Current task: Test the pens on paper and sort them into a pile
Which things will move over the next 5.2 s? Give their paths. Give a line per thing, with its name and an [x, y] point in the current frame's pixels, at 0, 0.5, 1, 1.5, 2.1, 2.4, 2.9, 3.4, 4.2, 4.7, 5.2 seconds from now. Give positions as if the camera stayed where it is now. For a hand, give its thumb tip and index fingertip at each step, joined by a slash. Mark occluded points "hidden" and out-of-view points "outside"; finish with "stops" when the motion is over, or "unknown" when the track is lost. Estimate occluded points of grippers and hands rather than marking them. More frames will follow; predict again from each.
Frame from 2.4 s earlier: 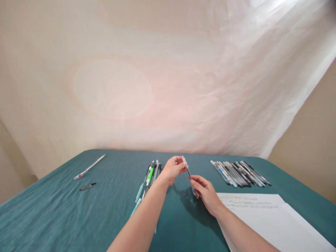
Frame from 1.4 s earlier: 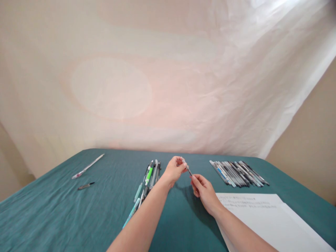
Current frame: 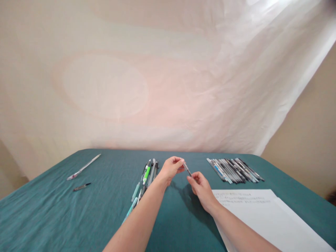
clear gel pen: [190, 173] [190, 173] [189, 173] [188, 173] [188, 173] [188, 174] [189, 173] [188, 173] [188, 167] [199, 174] [244, 169]
left hand: [185, 160]/[183, 162] [185, 160]/[184, 162] [184, 160]/[183, 162] [184, 161]/[184, 161] [185, 161]/[185, 161] [185, 162]/[186, 162] [186, 159]/[187, 162] [186, 160]/[187, 161] [180, 156]/[184, 158] [187, 158]/[190, 162] [212, 191]/[210, 186]

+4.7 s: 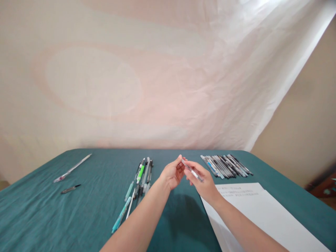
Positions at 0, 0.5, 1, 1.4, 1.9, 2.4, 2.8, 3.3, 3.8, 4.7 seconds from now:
clear gel pen: [193, 172] [235, 164] [245, 195] stops
left hand: [180, 156]/[184, 159] [205, 187]/[203, 182] [208, 203]/[204, 188] stops
right hand: [187, 172]/[184, 163] [212, 159]/[214, 159] [227, 191]/[228, 195] [229, 193]/[231, 199] stops

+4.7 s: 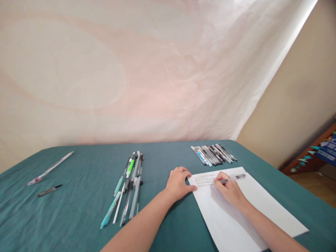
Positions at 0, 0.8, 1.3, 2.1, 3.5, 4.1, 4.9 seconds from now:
clear gel pen: [228, 180] [227, 188] [218, 195] [214, 191] [193, 152] hidden hidden
left hand: [197, 190]/[193, 178] [212, 198]/[211, 182] [233, 227]/[232, 210] [226, 219]/[224, 208] [181, 188]/[180, 177] [129, 163]/[128, 165] [136, 165]/[132, 169]
right hand: [216, 180]/[219, 185] [214, 178]/[209, 174] [208, 185]/[203, 178] [209, 185]/[202, 174] [193, 155]/[194, 152] [139, 167]/[143, 164] [146, 170]/[148, 164]

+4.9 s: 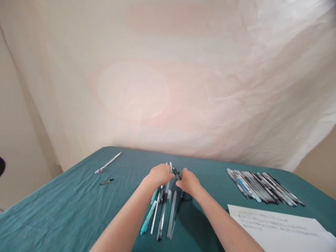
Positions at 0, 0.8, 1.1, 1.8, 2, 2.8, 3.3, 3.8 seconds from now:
clear pen with black grip: [178, 177] [183, 175] [185, 175] [192, 185] [192, 184] [192, 184] [192, 181] [186, 172]
left hand: [174, 176]/[170, 178] [176, 167]/[177, 175] [182, 164]/[181, 168] [171, 154]/[172, 156] [171, 154]/[172, 156] [171, 153]/[172, 156] [172, 153]/[172, 156] [187, 163]/[187, 163]
right hand: [181, 182]/[182, 177] [186, 180]/[184, 179] [188, 180]/[186, 178] [197, 191]/[192, 188] [197, 189]/[192, 186] [198, 190]/[193, 186] [195, 187]/[192, 183] [187, 176]/[187, 174]

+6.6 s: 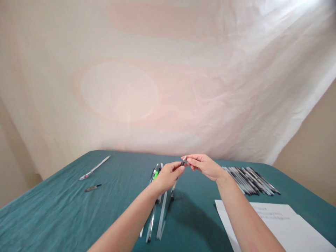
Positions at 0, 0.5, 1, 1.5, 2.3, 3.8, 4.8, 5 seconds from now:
clear pen with black grip: [178, 175] [180, 179] [181, 179] [183, 180] [181, 178] [183, 177] [187, 165] [204, 163]
left hand: [185, 168]/[188, 171] [187, 170]/[189, 174] [189, 171]/[191, 174] [189, 170]/[192, 169] [188, 168]/[190, 167] [188, 168]/[185, 172] [190, 166]/[188, 165] [198, 171]/[202, 178]
right hand: [188, 161]/[183, 161] [186, 161]/[184, 163] [187, 164]/[185, 164] [187, 161]/[185, 163] [185, 160]/[182, 161] [182, 159]/[180, 161] [192, 162]/[186, 157] [203, 161]/[199, 159]

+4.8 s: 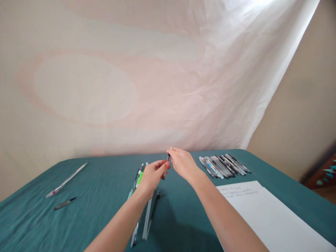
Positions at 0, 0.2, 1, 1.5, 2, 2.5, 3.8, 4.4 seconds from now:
clear pen with black grip: [168, 162] [185, 158] [247, 193] [248, 194] [249, 194] [249, 195] [201, 204] [191, 176]
left hand: [170, 163]/[170, 162] [178, 167]/[183, 172] unknown
right hand: [173, 159]/[167, 154] [183, 156]/[180, 154] [231, 193]/[234, 198] [233, 193]/[236, 199] [234, 194]/[236, 200] [234, 194]/[236, 200] [191, 199]/[187, 190] [189, 176]/[184, 164]

